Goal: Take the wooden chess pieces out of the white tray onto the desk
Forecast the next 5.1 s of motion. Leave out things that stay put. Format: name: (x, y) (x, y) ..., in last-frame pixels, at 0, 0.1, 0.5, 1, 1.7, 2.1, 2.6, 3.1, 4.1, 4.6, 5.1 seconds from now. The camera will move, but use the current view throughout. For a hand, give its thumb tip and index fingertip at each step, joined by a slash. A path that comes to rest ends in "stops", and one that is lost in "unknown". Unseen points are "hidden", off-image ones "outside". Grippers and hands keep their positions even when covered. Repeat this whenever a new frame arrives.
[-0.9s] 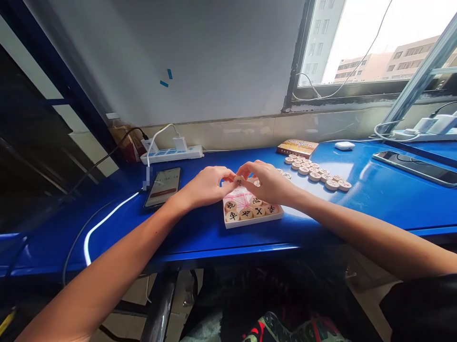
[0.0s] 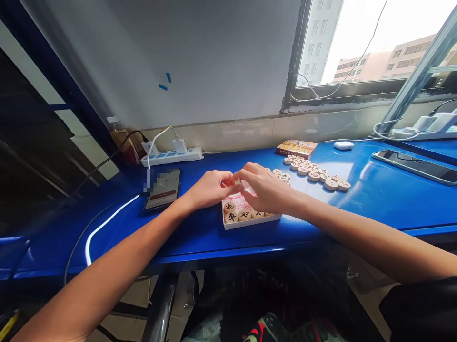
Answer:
left hand: (247, 188)/(237, 191) (247, 190)/(236, 194) (246, 190)/(242, 195) (246, 192)/(240, 198) (245, 191)/(240, 194) (246, 194)/(242, 195) (245, 195)/(242, 194) (244, 193)/(240, 192) (238, 183)/(248, 177) (239, 178)/(246, 177) (237, 178)/(243, 182)
right hand: (246, 190)/(235, 185) (248, 191)/(237, 186) (246, 193)/(240, 189) (245, 192)/(239, 188) (246, 191)/(236, 187) (248, 194)/(241, 191) (248, 195)/(241, 191) (248, 191)/(241, 189) (239, 183)/(241, 173) (239, 183)/(245, 176) (239, 182)/(240, 175)

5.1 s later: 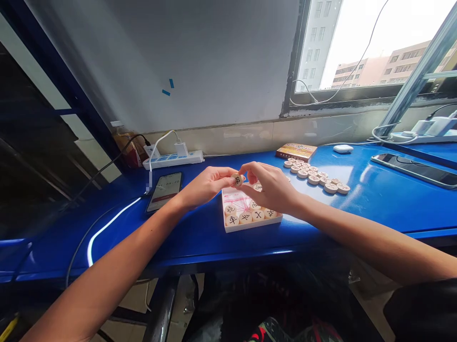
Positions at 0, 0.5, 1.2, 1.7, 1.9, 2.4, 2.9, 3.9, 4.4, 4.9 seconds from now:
left hand: (238, 181)/(244, 185) (240, 184)/(240, 187) (241, 185)/(241, 183) (239, 189)/(235, 192) (235, 186)/(236, 188) (240, 183)/(239, 184) (242, 188)/(236, 192) (240, 186)/(237, 191) (244, 180)/(246, 183) (241, 181)/(245, 182)
right hand: (240, 185)/(241, 178) (241, 189)/(242, 175) (248, 181)/(244, 175) (251, 185)/(242, 180) (248, 185)/(241, 183) (249, 179)/(244, 177) (249, 186)/(242, 183) (251, 183)/(243, 183) (252, 178)/(242, 173) (247, 178)/(239, 173)

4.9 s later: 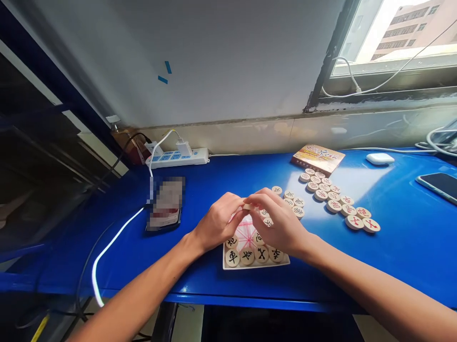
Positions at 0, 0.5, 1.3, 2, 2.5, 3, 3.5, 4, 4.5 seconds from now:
round wooden chess piece with black character (elephant): (247, 206) (253, 206) (274, 211) (279, 214) (279, 217) (277, 213) (272, 214) (319, 169) (309, 168)
left hand: (247, 212)/(252, 212) (253, 211)/(260, 203) (272, 215)/(279, 215) (270, 216)/(284, 210) (271, 218)/(281, 217) (279, 218)/(287, 211) (273, 206)/(271, 214) (262, 214)/(269, 209) (261, 216)/(271, 209)
right hand: (254, 210)/(245, 207) (262, 213)/(259, 212) (283, 217)/(281, 215) (286, 220)/(292, 221) (285, 223)/(286, 222) (283, 218)/(285, 218) (274, 218)/(271, 208) (317, 175)/(316, 163) (308, 175)/(304, 166)

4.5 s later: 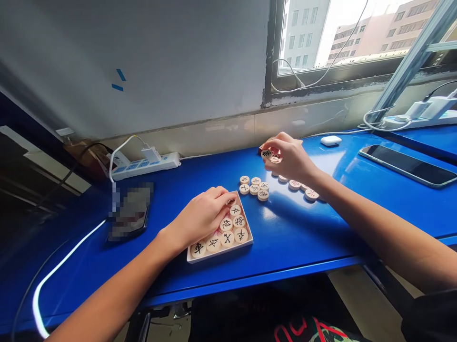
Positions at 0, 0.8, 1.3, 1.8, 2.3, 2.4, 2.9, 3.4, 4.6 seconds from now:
round wooden chess piece with black character (elephant): (266, 154) (263, 167) (258, 169) (255, 168) (247, 168) (248, 169) (247, 172) (259, 160) (257, 167)
left hand: (228, 206)/(238, 198) (228, 208)/(234, 206) stops
right hand: (267, 160)/(262, 153) (265, 172)/(258, 171) (261, 176)/(251, 172) (260, 172)/(246, 169) (255, 175)/(237, 173) (255, 176)/(236, 174) (254, 180)/(236, 180) (260, 166)/(250, 160) (261, 173)/(250, 168)

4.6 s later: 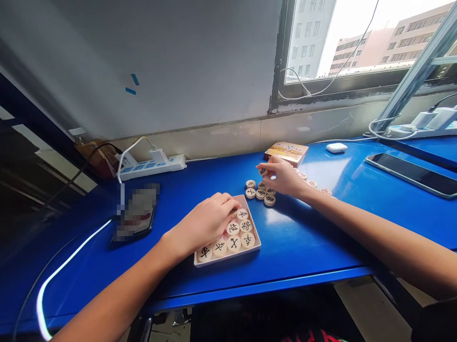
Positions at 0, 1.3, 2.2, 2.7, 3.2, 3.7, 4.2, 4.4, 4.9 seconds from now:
round wooden chess piece with black character (horse): hidden (240, 198) (244, 204) (243, 203) (244, 200) (240, 201) (242, 200) (240, 198) (262, 167)
left hand: (232, 214)/(241, 211) (240, 210)/(241, 187) (242, 215)/(247, 192) (242, 217)/(245, 183) (243, 203)/(236, 173) (241, 204)/(239, 178) (243, 201)/(243, 183) (243, 202)/(243, 187) (238, 205)/(242, 194)
right hand: (267, 177)/(257, 172) (247, 201)/(255, 193) (252, 206)/(247, 191) (246, 208)/(242, 191) (242, 212)/(240, 199) (244, 208)/(241, 198) (241, 207)/(244, 201) (242, 209)/(240, 195) (262, 172)/(264, 168)

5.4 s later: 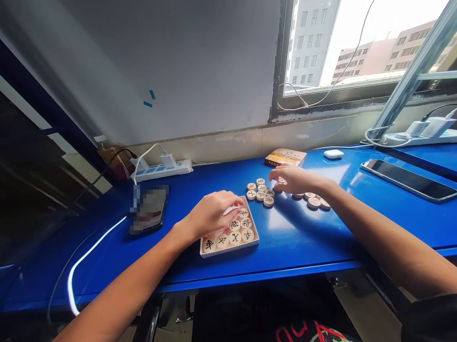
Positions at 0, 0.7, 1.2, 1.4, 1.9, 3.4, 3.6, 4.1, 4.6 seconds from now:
round wooden chess piece with black character (soldier): (243, 213) (240, 208) (239, 203) (241, 200) (244, 201) (252, 178) (253, 186) hidden hidden
round wooden chess piece with black character (general): (246, 223) (246, 223) (246, 223) (246, 223) (246, 223) (246, 223) (246, 223) (246, 223) (236, 199)
left hand: (236, 211)/(244, 208) (242, 209)/(240, 210) (243, 203)/(239, 189) (245, 203)/(238, 185) (246, 202)/(245, 188) (242, 213)/(248, 203) (242, 216)/(248, 210) (243, 217)/(244, 214) (242, 200)/(236, 197)
right hand: (277, 185)/(270, 185) (260, 186)/(256, 182) (245, 208)/(239, 203) (245, 209)/(240, 201) (243, 211)/(240, 201) (257, 184)/(250, 176) (259, 198)/(251, 191) (257, 205)/(246, 185) (245, 204)/(239, 192)

